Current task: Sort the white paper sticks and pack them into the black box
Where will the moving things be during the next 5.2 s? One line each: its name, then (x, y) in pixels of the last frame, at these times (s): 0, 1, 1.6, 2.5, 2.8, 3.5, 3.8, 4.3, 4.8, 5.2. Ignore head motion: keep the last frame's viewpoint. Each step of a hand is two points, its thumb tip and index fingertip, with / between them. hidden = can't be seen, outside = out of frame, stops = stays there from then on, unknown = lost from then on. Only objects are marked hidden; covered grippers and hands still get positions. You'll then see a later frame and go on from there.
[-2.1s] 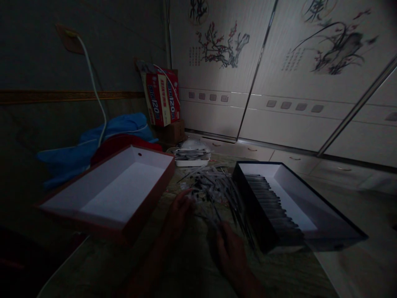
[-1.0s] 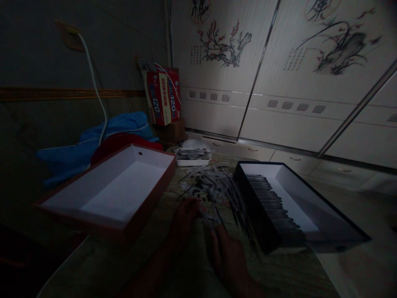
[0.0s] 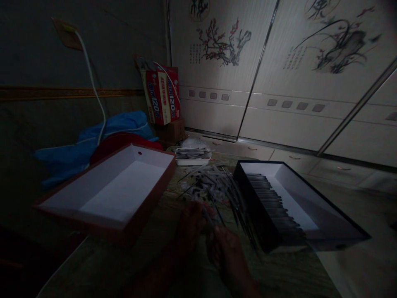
translucent white pen-like stick: (209, 221) (268, 174) (254, 172) hidden hidden hidden hidden hidden hidden hidden
translucent white pen-like stick: hidden hidden hidden hidden hidden (211, 208) (210, 211) (185, 202) (194, 205) (198, 208)
thin dark pen refill: hidden (207, 218) (207, 218) (207, 218) (207, 218) (204, 217) (203, 216) (201, 216) (224, 206) (241, 221)
left hand: (202, 203)/(207, 211) (191, 198)/(194, 199) (191, 198)/(194, 201) (189, 200)/(193, 202) (190, 201)/(193, 202) (203, 213)/(206, 204) (207, 216)/(209, 206) (189, 199)/(190, 204) (196, 202)/(195, 206) (199, 205)/(197, 207)
right hand: (215, 227)/(214, 243) (278, 175)/(276, 176) (265, 174)/(257, 173) (229, 200)/(229, 198) (230, 202)/(230, 203) (220, 214)/(220, 210) (216, 215)/(219, 210) (213, 221)/(209, 220) (229, 209)/(228, 209) (222, 217)/(220, 219)

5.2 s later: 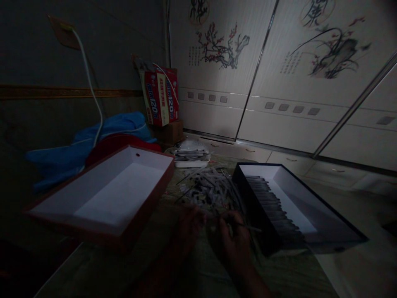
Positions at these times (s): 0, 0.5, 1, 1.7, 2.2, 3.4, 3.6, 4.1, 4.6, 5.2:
thin dark pen refill: (242, 225) (241, 225) (219, 210) hidden hidden hidden hidden hidden hidden hidden
left hand: (199, 208)/(197, 210) (200, 210)/(198, 212) (195, 209)/(192, 209) (191, 206)/(189, 204) (191, 204)/(189, 205) (205, 210)/(201, 209) stops
right hand: (223, 220)/(221, 223) (218, 221)/(214, 221) (226, 216)/(226, 215) (212, 209)/(209, 210) (208, 202)/(205, 202) (222, 219)/(220, 232) (219, 221)/(216, 222) (221, 221)/(217, 231) (221, 222)/(218, 233) (220, 222)/(217, 227)

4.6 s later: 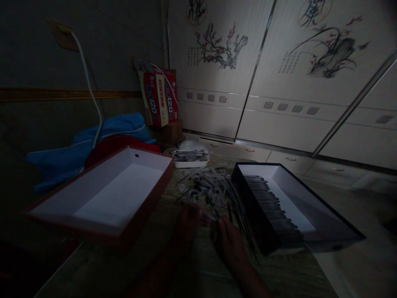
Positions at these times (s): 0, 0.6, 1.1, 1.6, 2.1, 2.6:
translucent white pen-like stick: (203, 214) (204, 213) (204, 214) (204, 214) (206, 215) (219, 214)
left hand: (204, 210)/(200, 210) (203, 208)/(200, 209) (202, 209)/(199, 208) (203, 209)/(200, 210) (209, 219)/(208, 217) (194, 219)/(200, 216)
right hand: (219, 221)/(216, 232) (218, 222)/(216, 226) (219, 221)/(216, 230) (219, 222)/(216, 234) (215, 225)/(212, 214) (231, 218)/(227, 214)

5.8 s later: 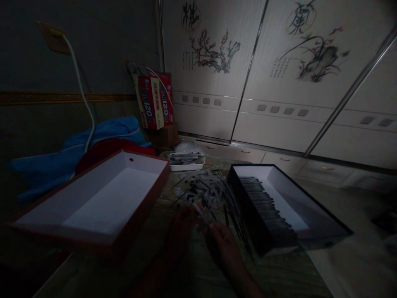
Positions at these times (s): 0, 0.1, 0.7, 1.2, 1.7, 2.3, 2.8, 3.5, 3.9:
translucent white pen-like stick: (202, 215) (217, 211) (245, 201) (262, 194) hidden hidden hidden hidden hidden
left hand: (193, 207)/(199, 209) (190, 205)/(195, 205) (187, 203)/(191, 206) (186, 203)/(190, 207) (178, 203)/(185, 207) (180, 203)/(186, 208) (184, 205)/(189, 210) (214, 204)/(217, 191) (226, 192)/(225, 179)
right hand: (211, 223)/(207, 233) (227, 213)/(220, 217) unknown

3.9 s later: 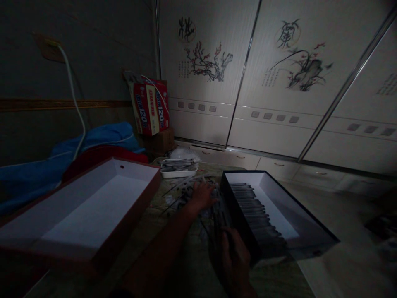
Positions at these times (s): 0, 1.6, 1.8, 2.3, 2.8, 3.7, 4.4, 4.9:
translucent white pen-like stick: hidden hidden (171, 218) (167, 221) (166, 221) (170, 221) (172, 226) (176, 228)
right hand: (225, 237)/(220, 230) (220, 236)/(216, 226) (218, 232)/(218, 230) (220, 237)/(215, 237) (214, 239)/(211, 239) (219, 231)/(218, 233) (207, 228)/(201, 221) (202, 221)/(198, 223)

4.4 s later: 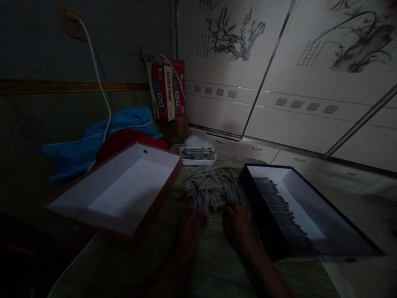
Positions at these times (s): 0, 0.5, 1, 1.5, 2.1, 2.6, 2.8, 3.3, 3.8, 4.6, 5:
translucent white pen-like stick: (195, 211) (198, 213) (198, 209) (204, 213) (206, 214) stops
left hand: (196, 210)/(196, 211) (198, 210)/(197, 212) (202, 207)/(203, 211) (208, 212)/(206, 212) (210, 212)/(208, 214) stops
right hand: (227, 217)/(221, 209) (222, 210)/(218, 211) (228, 213)/(224, 210) (220, 228)/(220, 223) (223, 226)/(221, 222) (226, 227)/(222, 236) (224, 228)/(220, 230) (225, 229)/(220, 233) (225, 228)/(222, 239) stops

